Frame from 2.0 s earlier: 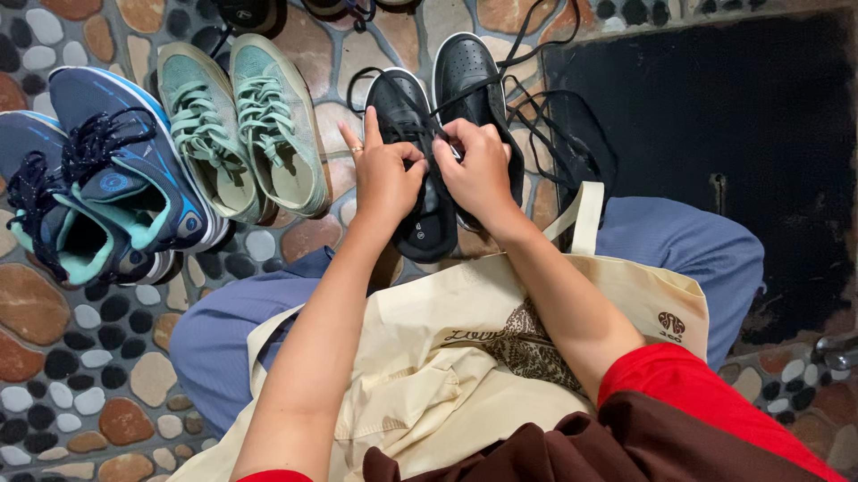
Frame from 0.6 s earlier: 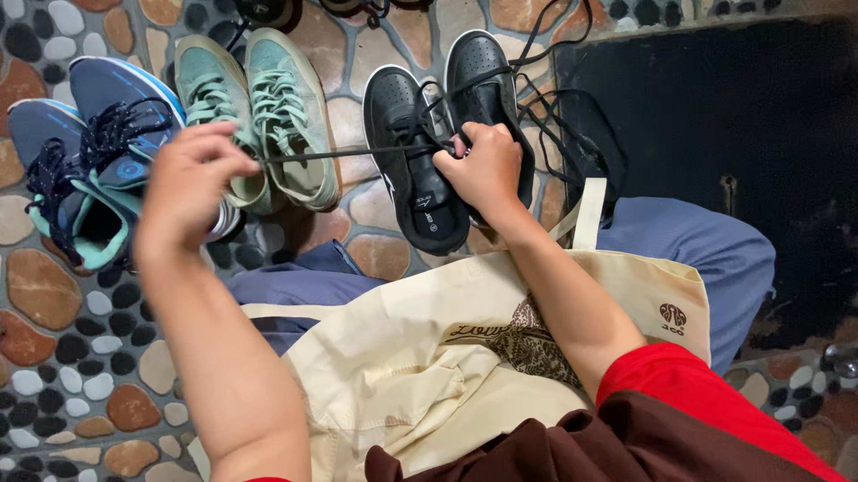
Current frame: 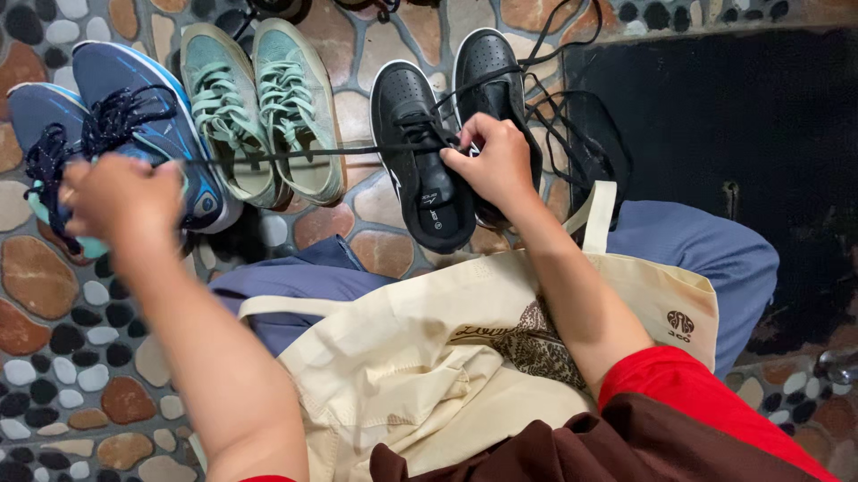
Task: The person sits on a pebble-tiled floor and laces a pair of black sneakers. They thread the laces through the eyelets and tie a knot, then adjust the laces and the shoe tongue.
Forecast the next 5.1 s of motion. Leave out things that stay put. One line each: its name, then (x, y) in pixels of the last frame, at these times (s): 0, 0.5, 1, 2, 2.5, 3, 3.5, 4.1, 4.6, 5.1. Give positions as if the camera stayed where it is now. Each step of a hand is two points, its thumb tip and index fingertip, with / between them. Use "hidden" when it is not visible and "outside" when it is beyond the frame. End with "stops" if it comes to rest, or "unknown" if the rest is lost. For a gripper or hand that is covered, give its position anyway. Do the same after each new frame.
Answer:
black shoelace: (335, 151) (409, 140) (414, 147) (392, 150) (410, 154) (411, 158) (407, 149) (405, 135) (409, 117) (406, 93)
left hand: (175, 172)/(147, 176) (417, 141)/(399, 144) (414, 149)/(400, 162) (364, 150)/(361, 160) (421, 169)/(392, 172) (414, 175)/(397, 181) (388, 149)/(386, 169) (409, 156)/(397, 136) (398, 130)/(398, 104) (329, 120)/(334, 105)
right hand: (447, 154)/(469, 148) (455, 136)/(456, 133) (448, 167)/(465, 152) (455, 152)/(452, 136) (455, 153)/(459, 141) (449, 158)/(451, 138) (439, 162)/(434, 145) (418, 142)/(412, 131) (417, 120)/(412, 108) (471, 86)/(467, 79)

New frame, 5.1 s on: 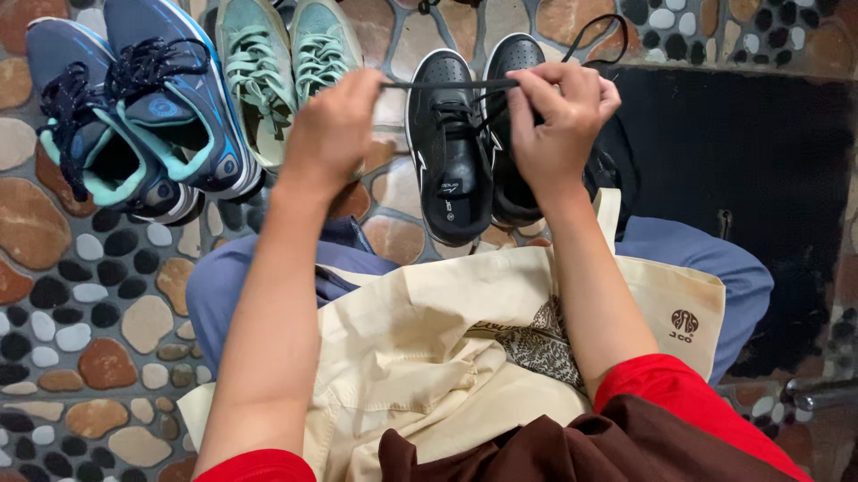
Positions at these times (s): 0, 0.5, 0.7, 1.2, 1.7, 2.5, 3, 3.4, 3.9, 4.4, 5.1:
black shoelace: (449, 86) (422, 105) (434, 106) (441, 97) (442, 114) (445, 116) (443, 120) (447, 115) (457, 123) (468, 145) (451, 132)
left hand: (367, 103)/(374, 89) (296, 117)/(307, 122) (361, 115)/(376, 117) (423, 131)/(426, 143) (432, 139)/(419, 144) (437, 140)/(429, 144) (448, 168)/(412, 156) (439, 167)/(408, 157) (433, 164)/(403, 150) (430, 165)/(411, 140) (448, 188)/(423, 149)
right hand: (514, 87)/(512, 80) (510, 79)/(512, 73) (515, 79)/(520, 71) (481, 128)/(514, 87) (448, 163)/(449, 150) (447, 159)/(447, 152) (449, 166)/(450, 156) (459, 160)/(464, 159) (565, 132)/(567, 132) (643, 134)/(644, 130) (453, 162)/(454, 150)

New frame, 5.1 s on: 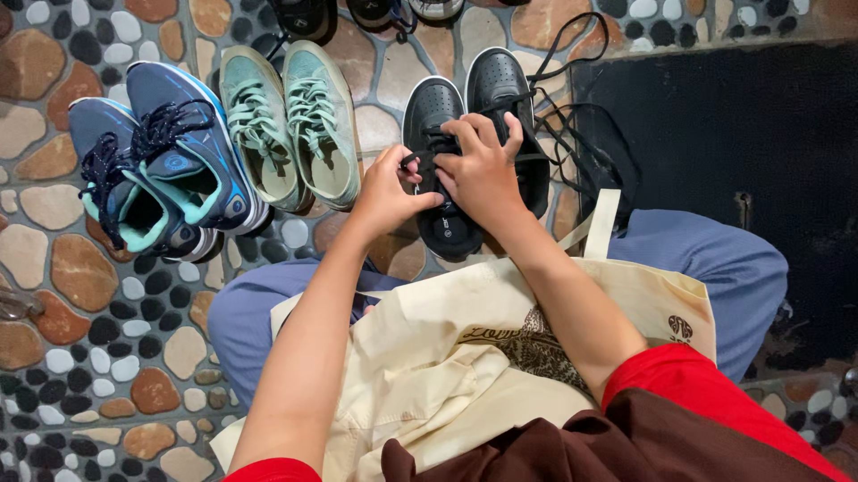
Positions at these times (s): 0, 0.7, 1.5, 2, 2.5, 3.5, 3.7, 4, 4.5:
black shoelace: (436, 150) (438, 159) (437, 150) (431, 156) (428, 150) (441, 147) (436, 141) (434, 143) (458, 148)
left hand: (440, 203)/(413, 169) (436, 195)/(413, 166) (439, 188)/(427, 169) (425, 172)/(426, 168) (421, 169)/(410, 151) (432, 185)/(417, 181) (424, 181)/(409, 176) (414, 181)/(401, 176) (443, 130)/(440, 116)
right hand: (440, 177)/(439, 166) (460, 173)/(466, 174) (453, 180)/(449, 167) (437, 177)/(438, 173) (435, 175)/(438, 172) (457, 165)/(462, 168) (453, 163)/(461, 169) (452, 162)/(453, 161) (488, 151)/(485, 140)

